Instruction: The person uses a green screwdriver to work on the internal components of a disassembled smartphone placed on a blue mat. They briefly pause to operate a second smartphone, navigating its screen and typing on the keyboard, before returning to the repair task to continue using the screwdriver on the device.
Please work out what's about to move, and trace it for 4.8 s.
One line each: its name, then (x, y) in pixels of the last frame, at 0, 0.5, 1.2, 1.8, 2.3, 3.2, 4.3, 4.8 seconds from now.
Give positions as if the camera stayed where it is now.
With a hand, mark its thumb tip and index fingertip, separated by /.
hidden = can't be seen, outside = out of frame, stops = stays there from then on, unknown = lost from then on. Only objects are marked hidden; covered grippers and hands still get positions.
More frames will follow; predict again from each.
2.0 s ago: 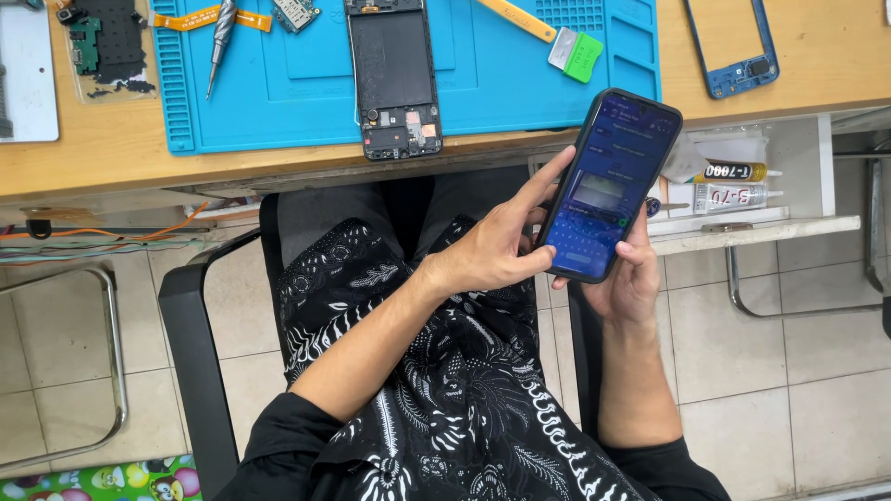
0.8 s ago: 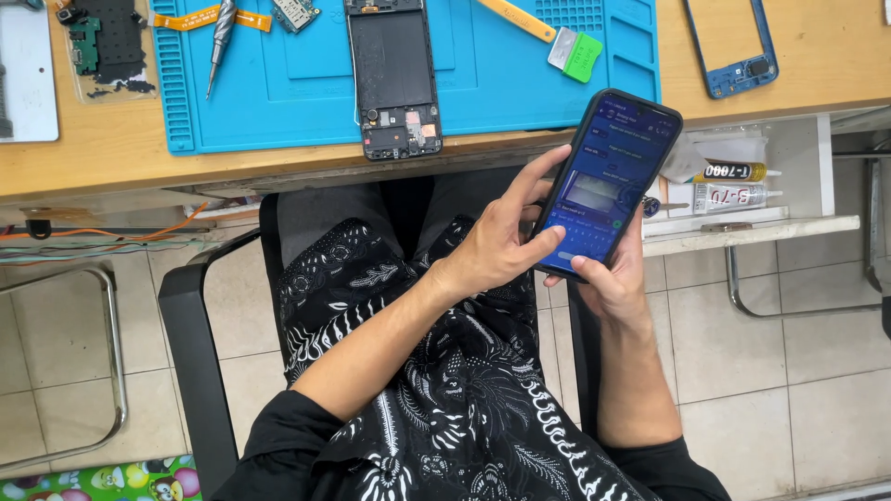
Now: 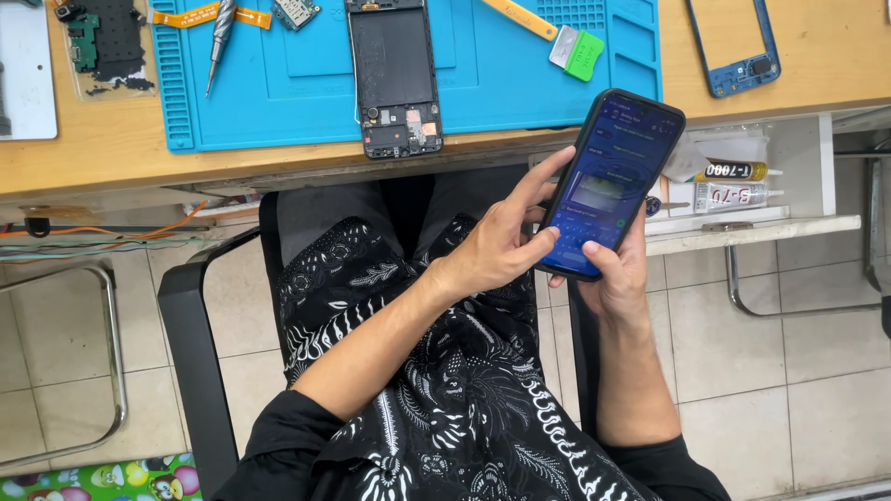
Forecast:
right hand: (590, 244)/(621, 184) (597, 258)/(621, 179) (600, 259)/(619, 181) (596, 254)/(618, 180) (597, 252)/(621, 177) (596, 256)/(621, 181) (627, 231)/(625, 183) (637, 227)/(628, 180)

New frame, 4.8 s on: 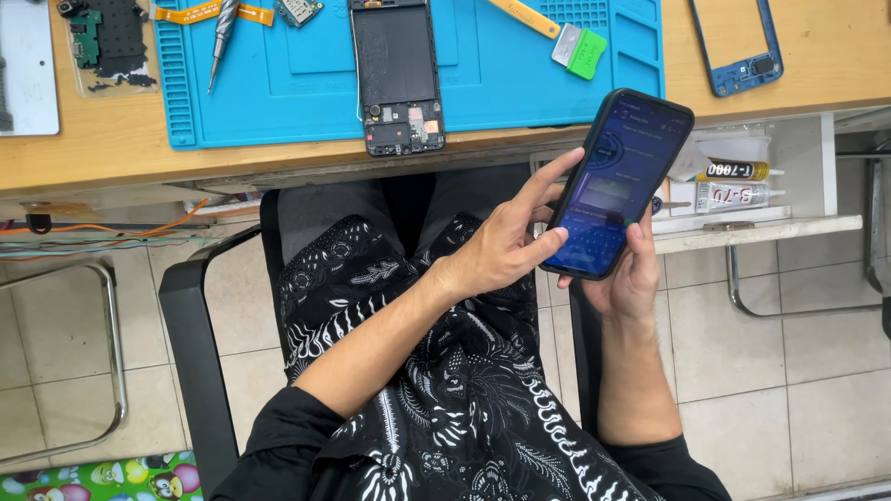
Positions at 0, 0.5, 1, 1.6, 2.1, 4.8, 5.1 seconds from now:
smartphone in black case: (617, 184) (614, 185) (609, 187) (608, 185) (639, 158) hidden hidden
left hand: (562, 233)/(578, 151) (564, 190)/(585, 113) (559, 163)/(609, 112) (587, 165)/(617, 89) (604, 96)/(613, 21) (202, 14)/(191, 21) (216, 16)/(193, 16)
right hand: (639, 226)/(630, 178) (634, 223)/(621, 182) (636, 224)/(621, 179) (632, 223)/(622, 171) (611, 230)/(647, 156) unknown

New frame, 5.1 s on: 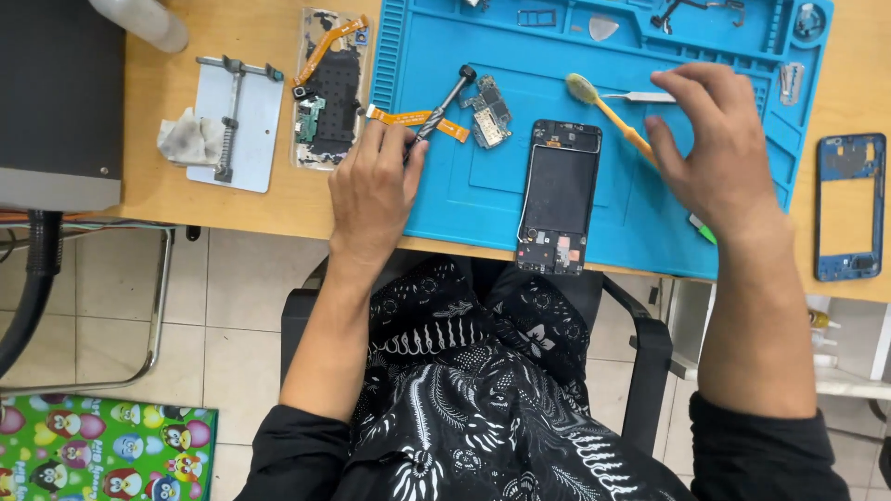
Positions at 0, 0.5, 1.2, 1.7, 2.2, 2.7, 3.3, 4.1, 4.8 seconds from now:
green needle-tipped bottle tool: hidden outside (664, 251) (642, 252) (644, 255) (643, 247) stops
left hand: (425, 144)/(409, 144) (421, 144)/(401, 141) (453, 156)/(440, 140) (553, 215)/(542, 166) (553, 226)/(547, 166) (551, 238)/(545, 178) (558, 247)/(554, 178) (563, 269)/(539, 197) (583, 250)/(537, 173)
right hand: (652, 121)/(656, 79) outside (642, 274)/(662, 225) (619, 272)/(651, 241) (621, 272)/(646, 240) (619, 265)/(650, 234) stops

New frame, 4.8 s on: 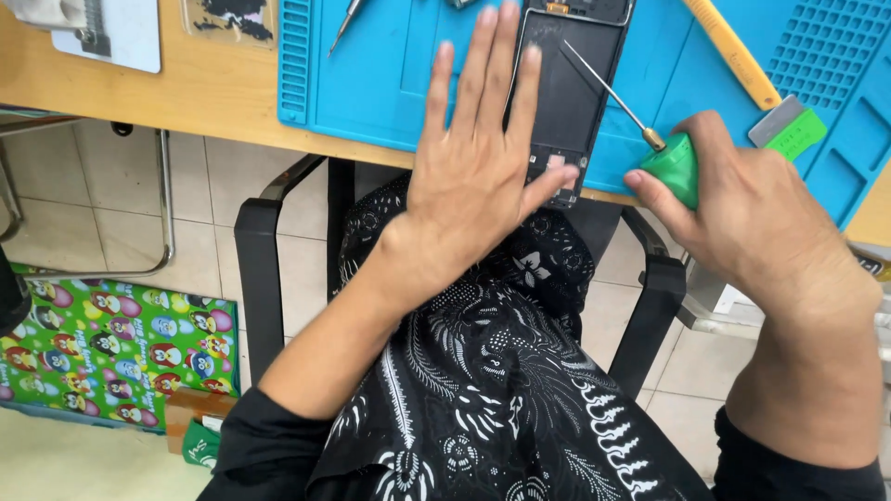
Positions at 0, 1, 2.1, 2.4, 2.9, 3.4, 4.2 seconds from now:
green needle-tipped bottle tool: (672, 166) (666, 155) (692, 165) (682, 196) (682, 185) stops
left hand: (589, 169)/(534, 46) (543, 90)/(529, 93) (514, 101)/(510, 47) (530, 219)/(530, 84) (527, 220)/(518, 81) stops
right hand: (634, 184)/(687, 150) (632, 177)/(687, 147) (648, 198)/(699, 145) (643, 223)/(692, 177) stops

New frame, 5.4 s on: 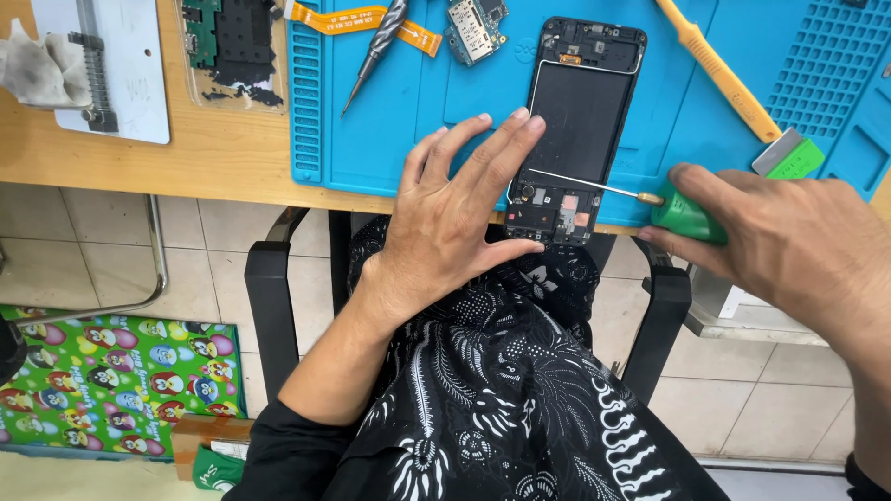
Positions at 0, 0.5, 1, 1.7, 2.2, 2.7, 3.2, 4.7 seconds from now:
green needle-tipped bottle tool: (685, 213) (687, 211) (688, 207) (686, 218) (682, 218) (679, 220) (692, 205) (703, 222)
right hand: (649, 241)/(708, 203) (651, 241)/(711, 202) (653, 237)/(714, 199) (653, 248)/(710, 206) (650, 247)/(705, 207) (649, 250)/(700, 204) (659, 234)/(700, 182) (667, 247)/(707, 193)

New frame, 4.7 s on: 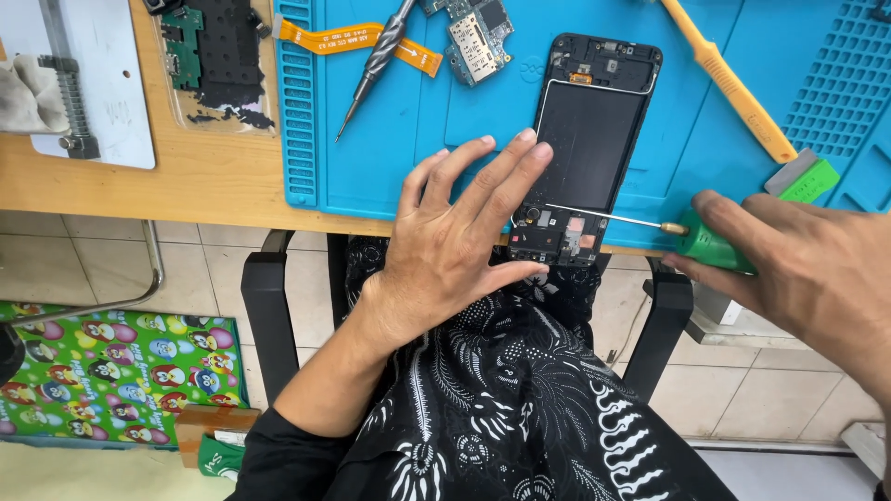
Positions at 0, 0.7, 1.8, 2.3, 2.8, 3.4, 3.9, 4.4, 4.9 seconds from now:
green needle-tipped bottle tool: (710, 242) (708, 239) (710, 237) (713, 237) (711, 235) (709, 236) (715, 217) stops
right hand: (673, 266)/(715, 213) (667, 268)/(713, 212) (671, 264)/(718, 212) (678, 265)/(720, 209) (675, 265)/(715, 210) (674, 262)/(717, 205) (678, 243)/(729, 193) stops

